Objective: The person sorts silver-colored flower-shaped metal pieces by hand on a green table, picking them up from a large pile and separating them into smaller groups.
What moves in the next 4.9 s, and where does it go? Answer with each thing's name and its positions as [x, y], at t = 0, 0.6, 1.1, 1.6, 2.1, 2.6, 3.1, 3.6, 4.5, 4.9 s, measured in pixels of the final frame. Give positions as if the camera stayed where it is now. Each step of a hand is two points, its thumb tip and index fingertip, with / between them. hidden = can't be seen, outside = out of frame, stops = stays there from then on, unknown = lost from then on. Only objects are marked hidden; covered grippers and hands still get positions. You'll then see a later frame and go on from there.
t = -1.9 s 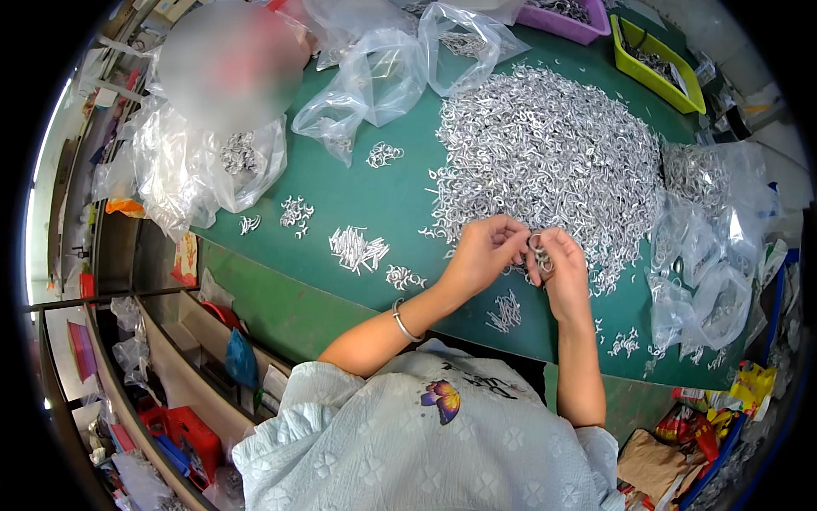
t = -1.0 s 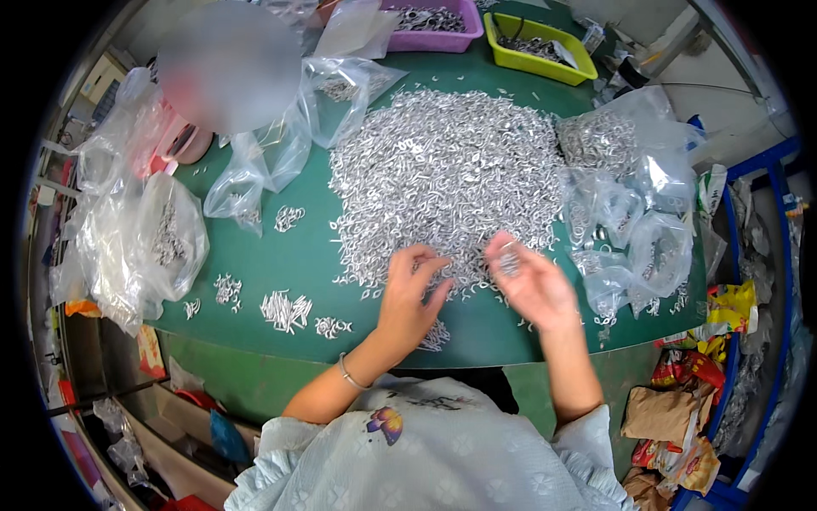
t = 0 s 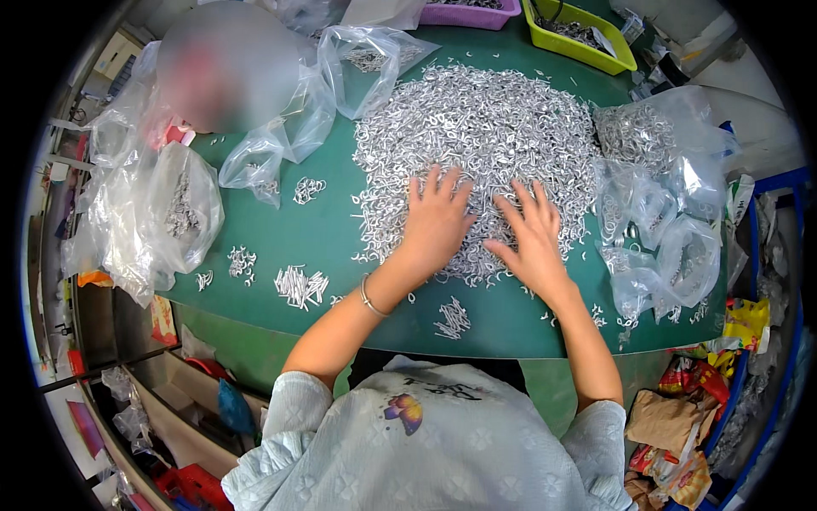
small silver metal piece: hidden hidden hidden hidden [491, 210] [591, 205] [632, 243] [682, 240] hidden hidden
left hand: [464, 214]/[471, 180] [444, 224]/[458, 203] [438, 174]/[441, 164] [435, 195]/[444, 187] [483, 222]/[495, 193] [486, 240]/[490, 218] [461, 234]/[465, 216] [432, 227]/[436, 216] [455, 246]/[457, 209] [433, 193]/[423, 178]
right hand: [490, 240]/[499, 202] [506, 212]/[506, 193] [512, 235]/[508, 220] [480, 246]/[483, 225] [500, 214]/[500, 206] [589, 213]/[595, 211] [627, 254]/[626, 244] [682, 241]/[683, 247] [568, 268]/[574, 249] [489, 247]/[496, 216]

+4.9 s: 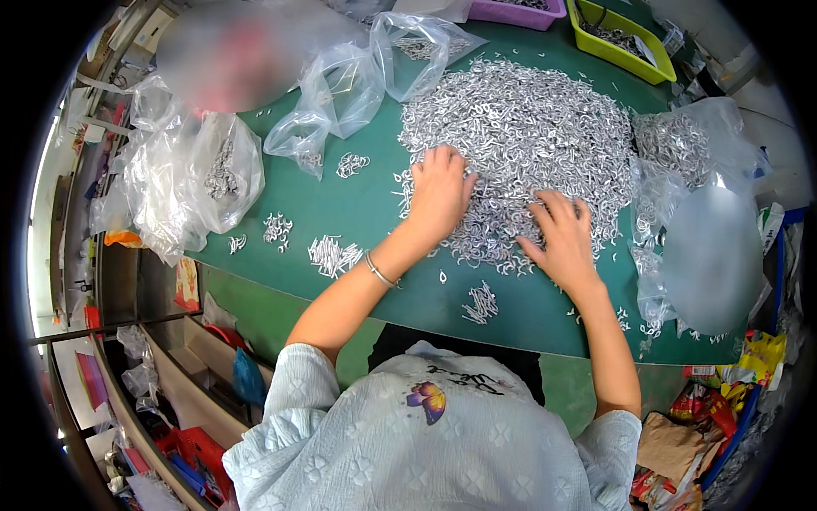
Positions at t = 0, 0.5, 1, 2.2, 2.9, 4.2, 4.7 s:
small silver metal piece: hidden hidden hidden [508, 249] [694, 343] hidden hidden
left hand: [472, 180]/[463, 165] [474, 228]/[480, 203] [457, 190]/[459, 168] [494, 254]/[502, 227] [463, 244]/[468, 232] [448, 256]/[450, 238] [445, 237]/[455, 218]
right hand: [523, 238]/[532, 208] [541, 211]/[545, 195] [561, 218]/[562, 211] [509, 257]/[506, 249] [698, 341]/[696, 345] [693, 222]/[696, 207] [519, 262]/[523, 254]

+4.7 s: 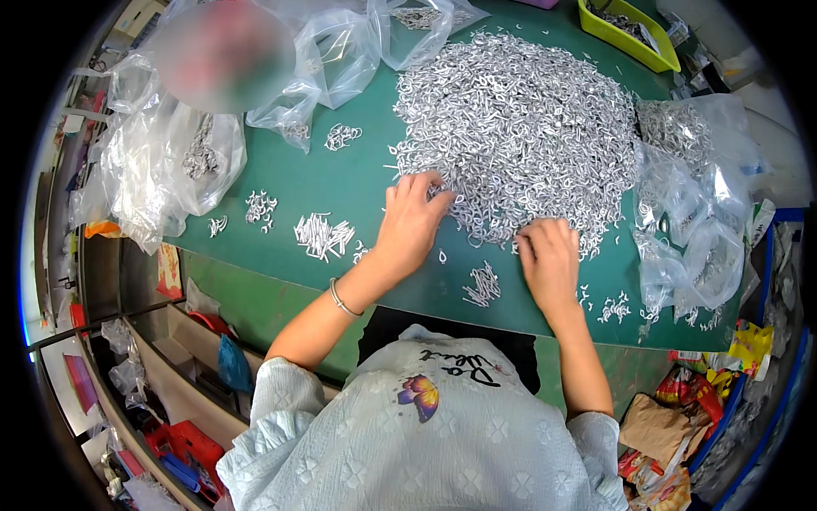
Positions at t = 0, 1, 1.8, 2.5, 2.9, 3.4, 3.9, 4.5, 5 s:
small silver metal piece: hidden hidden hidden [512, 244] [692, 196] hidden hidden hidden hidden
left hand: [442, 214]/[454, 193] [462, 194]/[472, 179] [456, 273]/[460, 256] [502, 247]/[508, 233] [468, 229]/[474, 208] [494, 247]/[498, 233] [400, 170]/[402, 164] [411, 184]/[410, 170] [435, 155]/[433, 143]
right hand: [519, 241]/[524, 233] [534, 188]/[534, 178] [480, 298]/[492, 263] [512, 250]/[512, 243] [688, 196]/[690, 198] [586, 227]/[587, 213] [542, 241]/[543, 229] [444, 174]/[444, 164] [473, 161]/[468, 152]

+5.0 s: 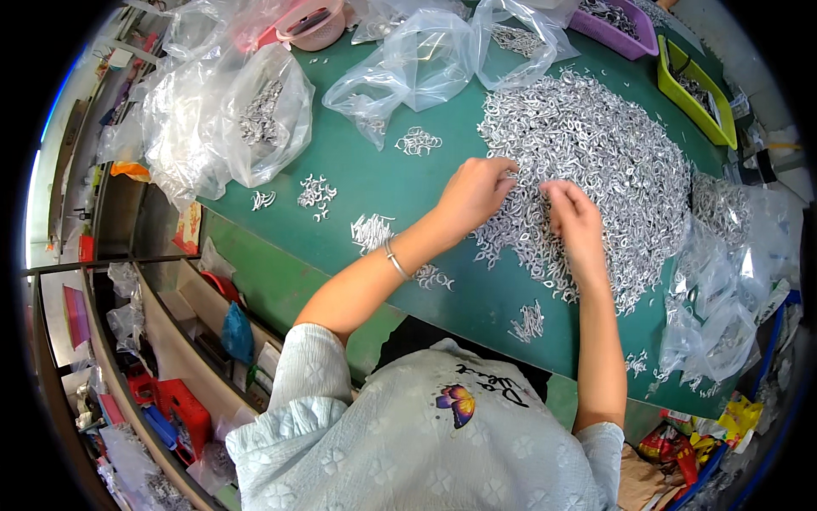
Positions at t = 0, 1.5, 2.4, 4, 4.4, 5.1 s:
bunch of short thin metal pins: [527, 322] [527, 322] [527, 322] [527, 322] [531, 325] [494, 269]
small silver metal piece: [513, 175] [535, 205] [537, 235] hidden hidden hidden
left hand: [510, 185]/[510, 172] [527, 207]/[525, 206] [536, 225]/[535, 227] [535, 259]/[544, 247] [522, 329]/[537, 312] [492, 330]/[514, 344]
right hand: [545, 201]/[540, 189] [539, 212]/[537, 207] [548, 244]/[547, 247] [709, 273]/[714, 260] [580, 332]/[582, 318] [490, 388]/[481, 369]

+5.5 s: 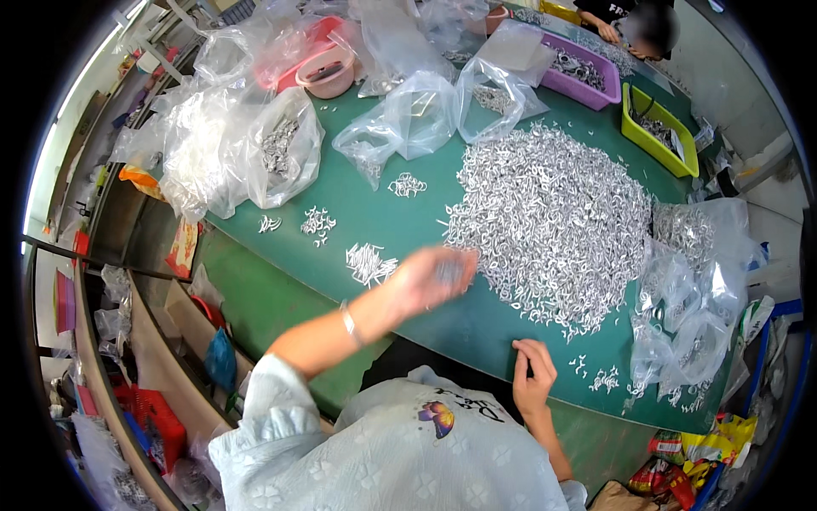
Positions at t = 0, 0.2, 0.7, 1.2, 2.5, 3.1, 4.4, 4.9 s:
bunch of short thin metal pins: [448, 270] [473, 113] [488, 101] stops
bunch of curved silver metal pieces: [408, 295] [408, 295] [408, 295] [408, 295] [425, 313] [430, 309] [338, 222] [346, 227]
left hand: [457, 249]/[471, 252] [465, 103]/[475, 108] [432, 208]/[444, 196] [381, 283]/[369, 254] [397, 278]/[404, 261] [401, 275]/[404, 256] [396, 289]/[396, 272] [400, 274]/[391, 246]
right hand: [523, 351]/[518, 344] [516, 349]/[512, 342] [523, 347]/[521, 339] [450, 338]/[447, 314] [419, 316]/[415, 291] [431, 333]/[426, 290] [350, 232]/[337, 212] [383, 222]/[375, 221]

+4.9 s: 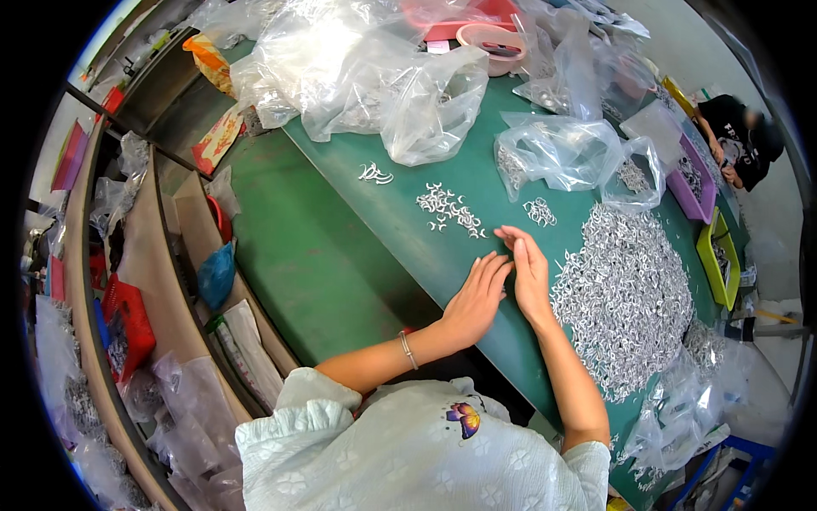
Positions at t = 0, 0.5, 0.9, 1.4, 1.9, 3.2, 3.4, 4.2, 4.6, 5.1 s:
bunch of long silver metal sticks: hidden [479, 296] [453, 319] hidden hidden [430, 360] [436, 360] [582, 307] [548, 124] [560, 128]
left hand: [499, 290]/[508, 261] [447, 324]/[464, 350] [459, 300]/[486, 330] [460, 313]/[467, 329] [459, 314]/[464, 328] [441, 342]/[456, 359] [453, 337]/[462, 358] [594, 285]/[600, 288] [539, 108]/[549, 104] [573, 146]/[574, 135]
right hand: [516, 237]/[500, 228] [468, 299]/[469, 269] [456, 339]/[448, 308] [444, 362]/[437, 334] [442, 366]/[436, 337] [448, 333]/[419, 334] [457, 329]/[424, 331] [606, 341]/[600, 315] [600, 338]/[591, 317] [587, 330]/[586, 316]

